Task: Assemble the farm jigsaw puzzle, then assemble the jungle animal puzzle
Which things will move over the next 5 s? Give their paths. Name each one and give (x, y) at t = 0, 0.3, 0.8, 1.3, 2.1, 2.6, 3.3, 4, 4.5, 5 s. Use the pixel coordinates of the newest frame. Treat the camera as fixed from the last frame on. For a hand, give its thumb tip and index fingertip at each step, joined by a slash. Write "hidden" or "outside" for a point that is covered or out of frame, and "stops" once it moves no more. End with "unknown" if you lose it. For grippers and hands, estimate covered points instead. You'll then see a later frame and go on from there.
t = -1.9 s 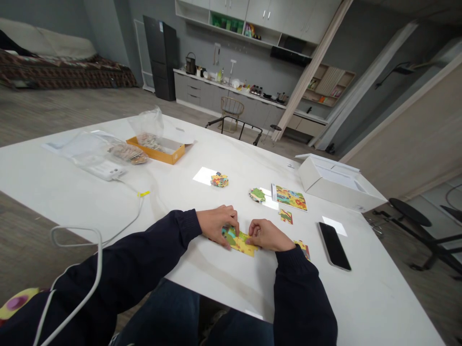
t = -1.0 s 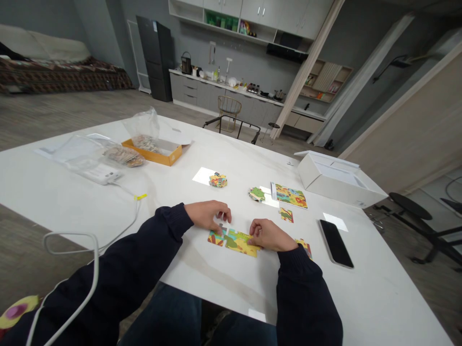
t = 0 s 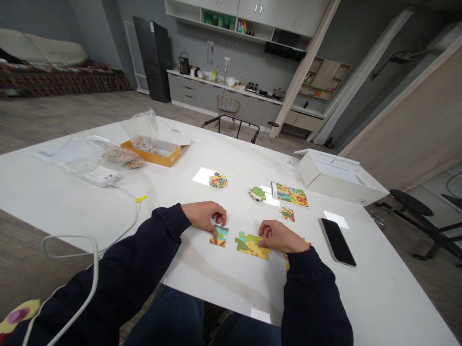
green foliage puzzle piece: (257, 192) (257, 192) (258, 191) (275, 182) (261, 218) (256, 220) (261, 217) stops
left hand: (218, 239)/(224, 226) (218, 240)/(223, 226) (226, 232)/(223, 226) (226, 231)/(223, 226) (246, 231)/(252, 209) (244, 227)/(248, 218) (248, 228)/(254, 208) (244, 217)/(256, 202) (250, 221)/(254, 206) (250, 220)/(254, 205)
right hand: (260, 246)/(260, 237) (250, 246)/(254, 237) (257, 202)/(261, 194) (271, 189)/(280, 182) (258, 230)/(262, 213) (254, 232)/(259, 215) (263, 219)/(270, 216) (264, 219)/(258, 217) (264, 219)/(264, 220) (264, 219)/(264, 217)

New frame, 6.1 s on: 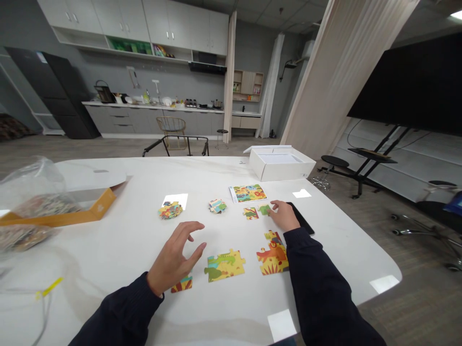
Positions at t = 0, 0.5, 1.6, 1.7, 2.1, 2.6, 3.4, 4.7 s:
green and brown animal puzzle piece: (250, 213) (250, 213) (250, 213) (250, 213) (259, 219) (261, 216) (261, 219) (265, 219)
left hand: (202, 242)/(205, 228) (202, 243)/(206, 231) (229, 240)/(231, 230) (247, 235)/(248, 225) (257, 227)/(257, 215) (264, 223)/(265, 221) (244, 216)/(247, 208) (261, 226)/(261, 221)
right hand: (270, 211)/(269, 204) (264, 213)/(261, 206) (268, 218)/(258, 208) (269, 217)/(259, 206) (269, 219)/(259, 208) (268, 218)/(259, 207) (267, 219)/(259, 208) (267, 221)/(261, 214)

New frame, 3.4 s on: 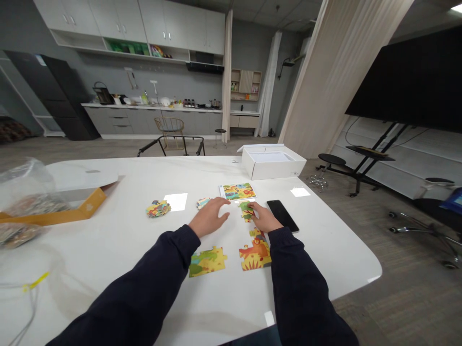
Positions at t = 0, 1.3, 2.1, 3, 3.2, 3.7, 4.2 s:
green and brown animal puzzle piece: (248, 216) (251, 217) (255, 223) (254, 224) stops
left hand: (228, 214)/(231, 206) (246, 224)/(247, 219) (249, 228)/(253, 227) (253, 236)/(254, 235) (253, 236)/(254, 232) (252, 237)/(253, 234) (249, 234)/(249, 227)
right hand: (253, 216)/(246, 206) (253, 219)/(247, 212) (256, 223)/(251, 216) stops

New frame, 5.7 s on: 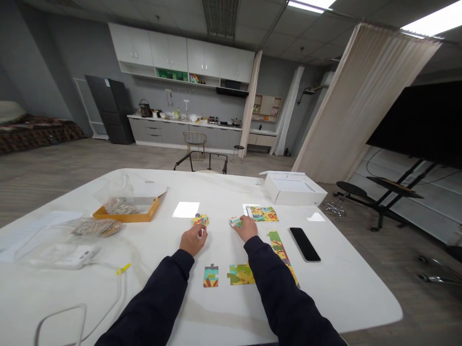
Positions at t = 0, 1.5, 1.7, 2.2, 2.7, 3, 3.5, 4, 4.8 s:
blue and green striped puzzle piece: (236, 221) (229, 248) (228, 249) (229, 249) (226, 250) (226, 252) (229, 251) (231, 251) (234, 246)
left hand: (204, 229)/(205, 231) (225, 256)/(224, 243) (226, 257)/(224, 242) (228, 259)/(223, 242) (229, 262)/(222, 244) (229, 265)/(224, 246) (227, 262)/(226, 251) (225, 257)/(228, 243) (230, 253)/(231, 241)
right hand: (236, 226)/(240, 221) (235, 256)/(237, 239) (235, 253)/(238, 239) (234, 253)/(235, 242) (234, 253)/(234, 242) (234, 252)/(233, 244) (236, 250)/(236, 248) (236, 250)/(237, 247) (238, 248)/(243, 250)

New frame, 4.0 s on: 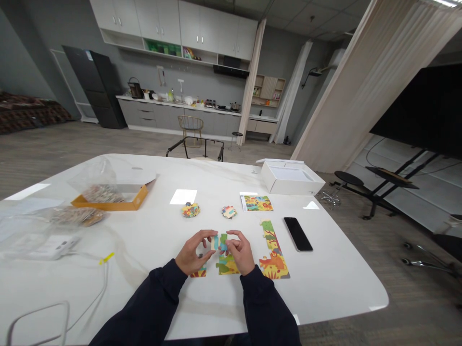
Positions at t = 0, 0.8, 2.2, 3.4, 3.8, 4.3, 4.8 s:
blue and green striped puzzle piece: (219, 242) (224, 237) (259, 226) stops
cream puzzle piece with red and blue patches: (229, 211) (229, 211) (229, 211) (229, 211) (229, 210) (223, 199) (217, 220)
left hand: (213, 248)/(216, 234) (219, 244)/(219, 232) (256, 230)/(260, 226) (255, 230)/(257, 225) (229, 217)/(226, 207) (220, 208)/(217, 192) (210, 229)/(209, 208)
right hand: (225, 241)/(227, 237) (226, 240)/(233, 240) (266, 225)/(265, 219) stops

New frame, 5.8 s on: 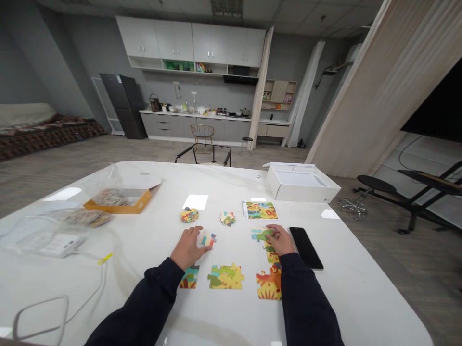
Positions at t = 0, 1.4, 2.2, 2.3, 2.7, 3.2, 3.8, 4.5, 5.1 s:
cream puzzle piece with red and blue patches: (208, 240) (217, 233) stops
cream puzzle piece with teal and green patches: (227, 218) (228, 216) (255, 230) (255, 231) (256, 233) (256, 232) (226, 228) (200, 232) (201, 233)
left hand: (208, 244)/(204, 230) (225, 223)/(226, 211) (255, 244)/(255, 221) (254, 243)/(255, 222) (246, 237)/(256, 220) (254, 241)/(258, 226) (224, 233)/(229, 225) (202, 235)/(207, 233) (202, 234)/(210, 236)
right hand: (267, 234)/(267, 227) (267, 234)/(267, 227) (258, 233)/(259, 234) (258, 232)/(259, 236) (258, 231)/(261, 236) (258, 232)/(261, 234) (263, 227)/(259, 229) (258, 231)/(255, 231) (258, 231)/(254, 232)

